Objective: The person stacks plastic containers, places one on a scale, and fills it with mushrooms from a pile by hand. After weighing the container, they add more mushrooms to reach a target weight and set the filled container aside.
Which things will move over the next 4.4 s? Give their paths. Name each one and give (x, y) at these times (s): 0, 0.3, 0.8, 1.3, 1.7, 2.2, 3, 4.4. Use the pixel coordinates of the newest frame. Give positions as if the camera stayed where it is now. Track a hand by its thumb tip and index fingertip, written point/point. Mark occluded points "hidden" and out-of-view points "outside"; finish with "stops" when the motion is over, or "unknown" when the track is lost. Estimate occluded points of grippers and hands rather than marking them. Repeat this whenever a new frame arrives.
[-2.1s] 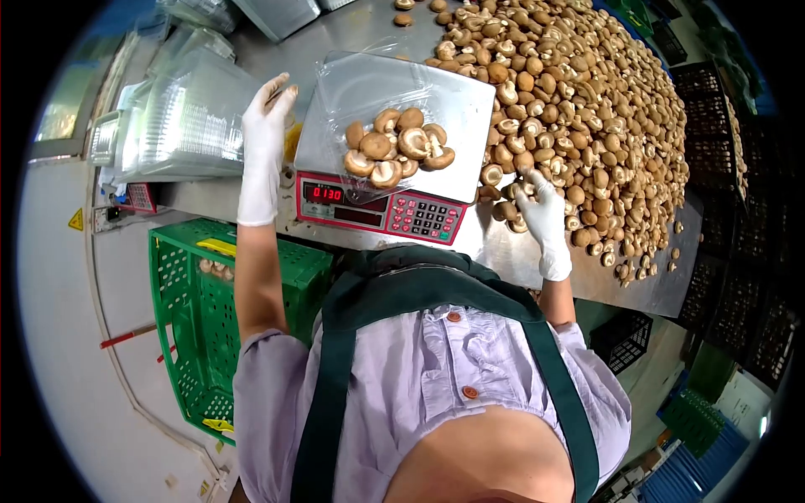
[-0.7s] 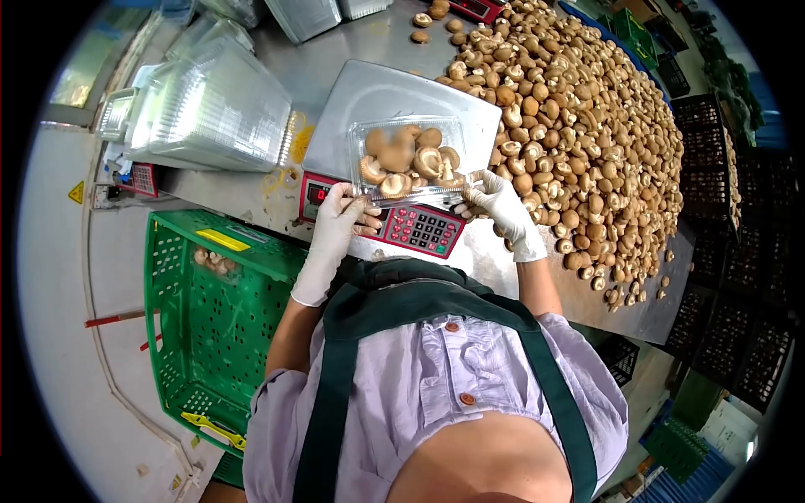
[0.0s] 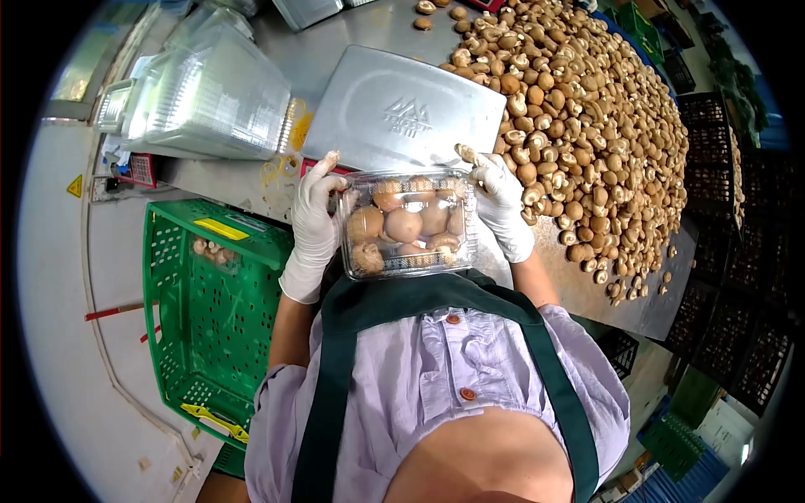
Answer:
clear clamshell box of mushrooms: (406, 224) (387, 195) (190, 288) (208, 280) (211, 291) stops
clear plastic clamshell container: hidden hidden hidden (207, 81) (205, 79) (208, 29) (384, 127) (386, 126)
left hand: (350, 194)/(339, 175) (338, 228)/(331, 171) (167, 306)/(173, 291) (166, 261)/(153, 263) (205, 97)/(182, 89) (200, 75)/(199, 66) (481, 190)/(480, 158) (515, 247)/(524, 209)
right hand: (466, 179)/(466, 174) (421, 233)/(411, 199) (398, 242)/(390, 228) (413, 226)/(405, 216) (428, 216)/(421, 207) (446, 221)/(442, 212) (550, 228)/(558, 213) (543, 221)/(557, 196)

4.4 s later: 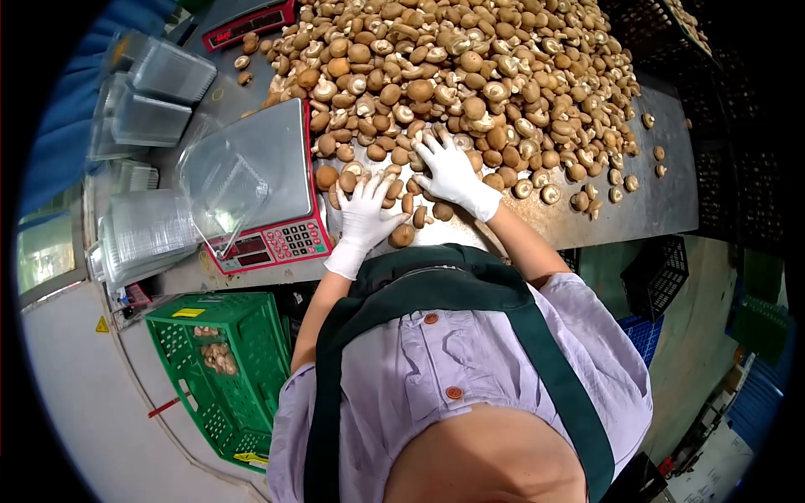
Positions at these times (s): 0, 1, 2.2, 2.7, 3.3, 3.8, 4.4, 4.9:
handful of brown mushrooms: (402, 201) (413, 215) (401, 186) (401, 183) (261, 174) (219, 189) stops
left hand: (404, 218)/(387, 177) (391, 237)/(367, 181) (407, 216)/(389, 164) (408, 209)/(387, 160) (276, 197)/(239, 153) (222, 205)/(186, 179) (200, 177)/(181, 161) (213, 177)/(208, 161)
right hand: (419, 176)/(416, 141) (447, 242)/(461, 179) (408, 205)/(411, 157) (397, 200)/(414, 156) (261, 188)/(262, 133) (245, 164)/(241, 134) (374, 134)/(382, 117) (383, 117)/(372, 116)

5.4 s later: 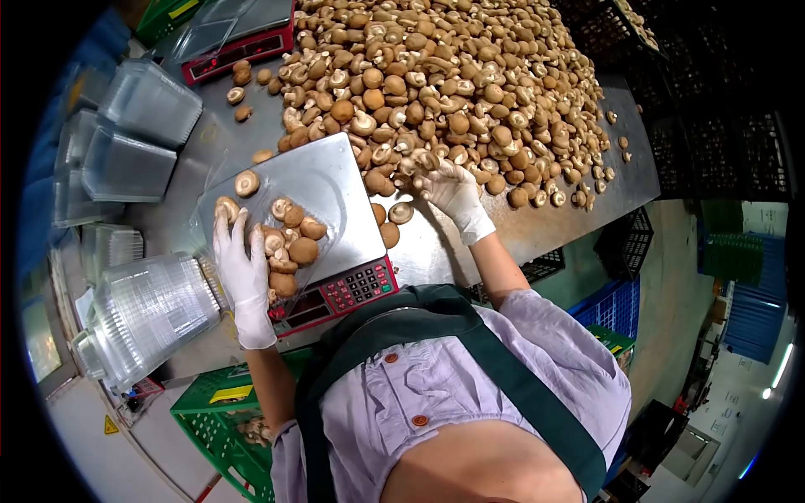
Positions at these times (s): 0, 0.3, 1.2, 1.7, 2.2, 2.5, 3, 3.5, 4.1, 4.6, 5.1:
small shiitake mushroom: (423, 175) (429, 180) (434, 150) (435, 174) (429, 164) (427, 152) (445, 158) hidden hidden hidden hidden
right hand: (449, 159)/(421, 154) (431, 173)/(422, 166) (471, 132)/(419, 113) (442, 141)/(442, 161) (457, 136)/(424, 130) (463, 136)/(427, 126) (457, 139)/(432, 138) (460, 155)/(457, 141) (437, 200)/(433, 182) (429, 195)/(430, 182) (411, 199)/(422, 172)

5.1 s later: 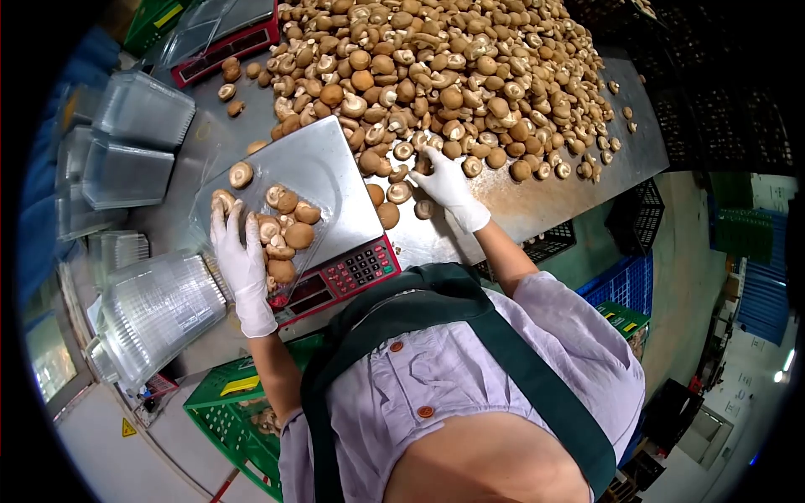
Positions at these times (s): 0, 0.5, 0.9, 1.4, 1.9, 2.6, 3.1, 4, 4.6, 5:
handful of brown mushrooms: hidden hidden hidden (404, 196) (436, 197) (432, 215) (434, 217) (436, 208) (430, 214) (431, 215)
left hand: (251, 218)/(239, 204) (250, 219)/(239, 204) (250, 218)/(238, 203) (239, 220)/(229, 207) (390, 221)/(421, 215) (394, 205)/(422, 186) (401, 206)/(428, 197) (395, 194)/(424, 175) (398, 197)/(424, 193) (399, 197)/(428, 189)
right hand: (408, 177)/(418, 149) (397, 178)/(407, 144) (393, 178)/(409, 145) (387, 183)/(398, 147) (434, 205)/(432, 162) (431, 150)/(417, 129) (445, 161)/(443, 152) (453, 158)/(450, 153) (463, 177)/(460, 162) (458, 172)/(456, 157)

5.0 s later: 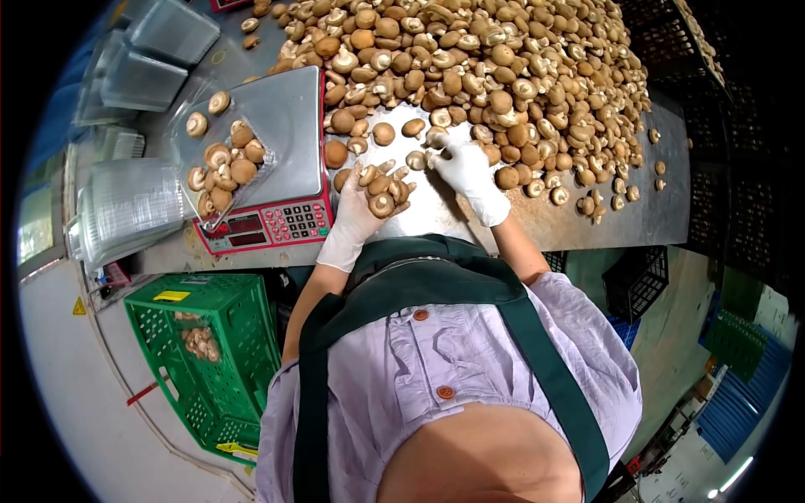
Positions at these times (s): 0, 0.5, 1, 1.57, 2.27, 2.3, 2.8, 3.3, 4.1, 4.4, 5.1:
left hand: (355, 163)/(390, 163) (352, 168)/(382, 171) (368, 171)/(399, 183) (368, 178)/(403, 187) (362, 177)/(399, 180) (362, 176)/(398, 179) (355, 175)/(393, 175) (366, 172)/(399, 165) (346, 163)/(394, 155) (349, 164)/(394, 158) (356, 167)/(389, 161)
right hand: (430, 155)/(434, 140) (413, 165)/(416, 144) (397, 138)/(398, 118) (360, 156)/(359, 124) (357, 161)/(350, 131) (358, 160)/(351, 131) (361, 158)/(351, 136) (392, 188)/(384, 159) (427, 107)/(436, 76) (439, 133)/(438, 118) (459, 144)/(463, 117)

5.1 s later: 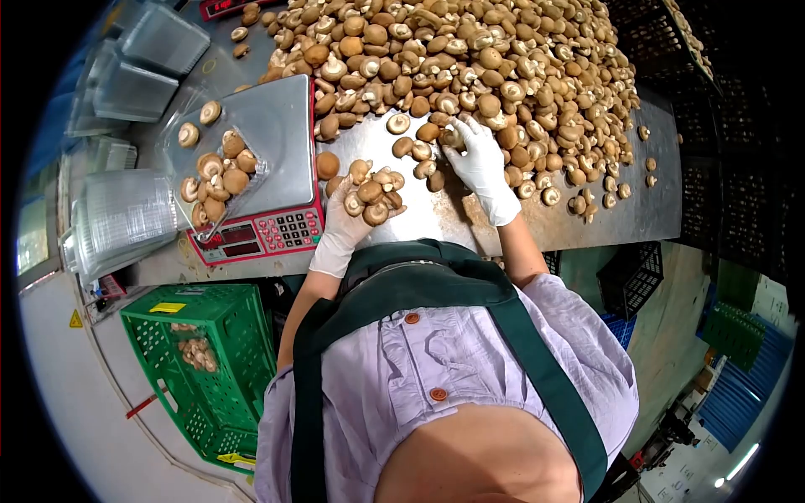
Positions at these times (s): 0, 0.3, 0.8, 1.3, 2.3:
right hand: (449, 148)/(452, 121) (428, 156)/(432, 131) (415, 125)/(422, 104) (396, 151)/(398, 118) (427, 151)/(429, 128)

